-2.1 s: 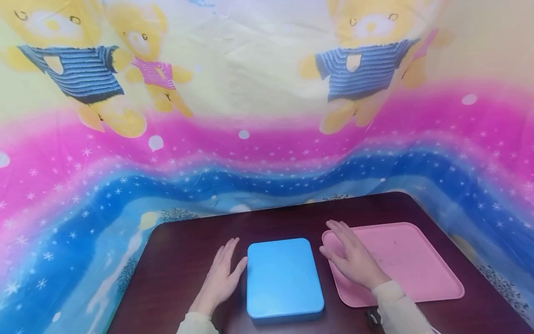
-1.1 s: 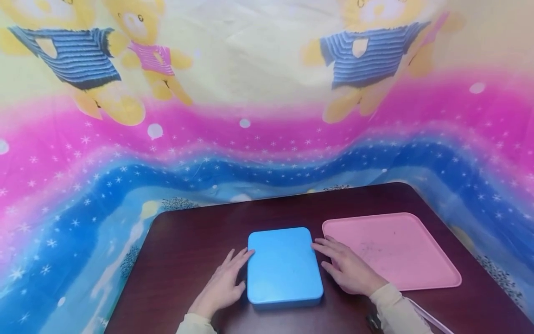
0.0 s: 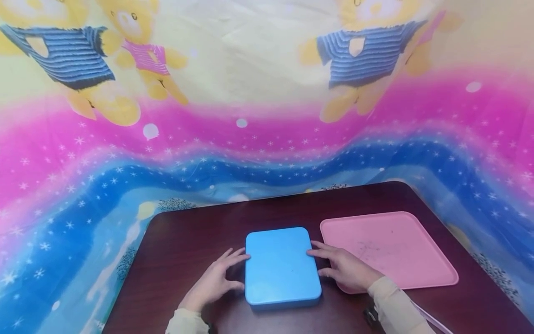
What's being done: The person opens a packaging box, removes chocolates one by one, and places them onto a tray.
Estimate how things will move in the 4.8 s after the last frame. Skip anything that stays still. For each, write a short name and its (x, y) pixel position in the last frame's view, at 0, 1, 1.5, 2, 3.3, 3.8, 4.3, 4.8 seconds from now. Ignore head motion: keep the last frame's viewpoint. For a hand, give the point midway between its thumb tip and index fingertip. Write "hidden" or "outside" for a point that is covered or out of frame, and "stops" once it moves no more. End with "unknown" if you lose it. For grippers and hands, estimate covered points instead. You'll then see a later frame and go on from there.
blue square tin lid: (281, 265) (281, 265) (283, 264) (285, 257) (274, 230) (277, 225) (274, 220) (272, 219)
right hand: (314, 263) (314, 264) (315, 262) (320, 249) (315, 223) (315, 220) stops

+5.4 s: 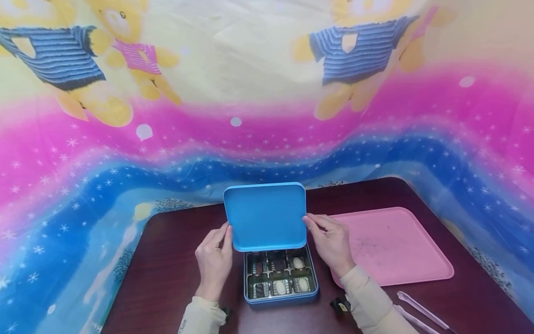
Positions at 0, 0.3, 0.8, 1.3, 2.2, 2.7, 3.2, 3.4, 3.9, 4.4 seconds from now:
blue square tin lid: (266, 217) (258, 220) (239, 227) (219, 239) (210, 255) (205, 260) (203, 265) (204, 268) (209, 274) (210, 276)
left hand: (232, 226) (223, 227) (203, 236) (183, 249) (173, 265) (169, 270) (168, 274) (170, 277) (175, 283) (179, 285)
right hand: (307, 217) (298, 220) (277, 229) (258, 242) (241, 260) (234, 269) (233, 264) (236, 268) (238, 277) (237, 280)

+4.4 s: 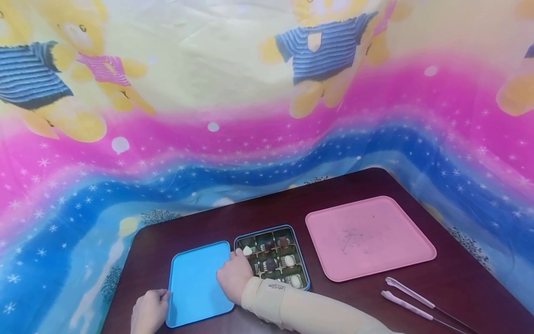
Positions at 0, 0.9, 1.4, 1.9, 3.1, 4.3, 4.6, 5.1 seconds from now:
left hand: (170, 296) (167, 302) (184, 281) (206, 249) (219, 230) (231, 251) (234, 253) (236, 253)
right hand: (228, 284) (225, 290) (221, 263) (234, 237) (275, 206) (330, 233) (343, 238) (358, 244)

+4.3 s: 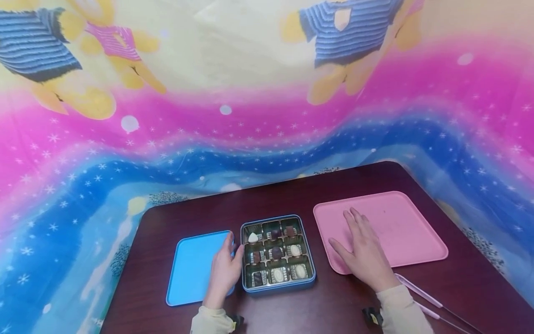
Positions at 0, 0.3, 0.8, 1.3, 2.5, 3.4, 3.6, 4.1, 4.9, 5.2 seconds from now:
pink-tipped tongs: (432, 307) (432, 307) (432, 307) (432, 307) (432, 307) (432, 307) (432, 307) (426, 301) (424, 295) (421, 290)
right hand: (341, 227) (354, 233) (369, 240) (383, 255) (402, 271) (404, 292) (409, 295) (418, 302) (424, 302) (420, 292)

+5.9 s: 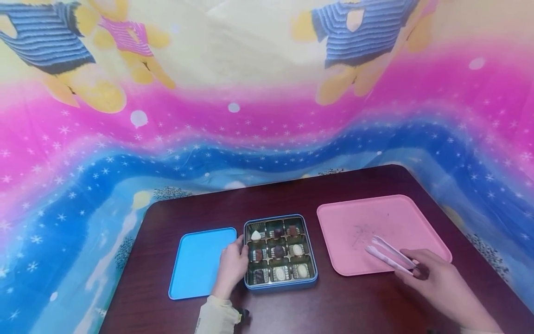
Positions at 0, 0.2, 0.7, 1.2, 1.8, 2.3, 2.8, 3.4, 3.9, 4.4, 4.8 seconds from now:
pink-tipped tongs: (403, 263) (393, 254) (365, 233) (338, 227) (317, 226) (312, 223) (297, 223) (287, 225) (282, 227) (276, 232) (273, 232)
right hand: (401, 264) (389, 257) (365, 237) (337, 230) (318, 230) (314, 224) (300, 225) (295, 229) (290, 227) (282, 233) (279, 231)

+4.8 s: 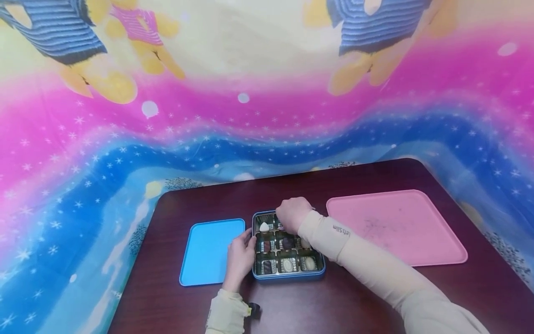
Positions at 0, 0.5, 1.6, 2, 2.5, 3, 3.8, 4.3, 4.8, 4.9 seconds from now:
pink-tipped tongs: (281, 225) (282, 224) (301, 200) (329, 190) (352, 198) (352, 206) (352, 208) (352, 206) (343, 201) (339, 201)
dark chocolate piece: (284, 225) (283, 225) (293, 201) (319, 191) (342, 200) (346, 209) stops
right hand: (288, 225) (288, 225) (313, 203) (338, 196) (360, 203) (363, 209) (364, 211) (362, 211) (353, 209) (349, 209)

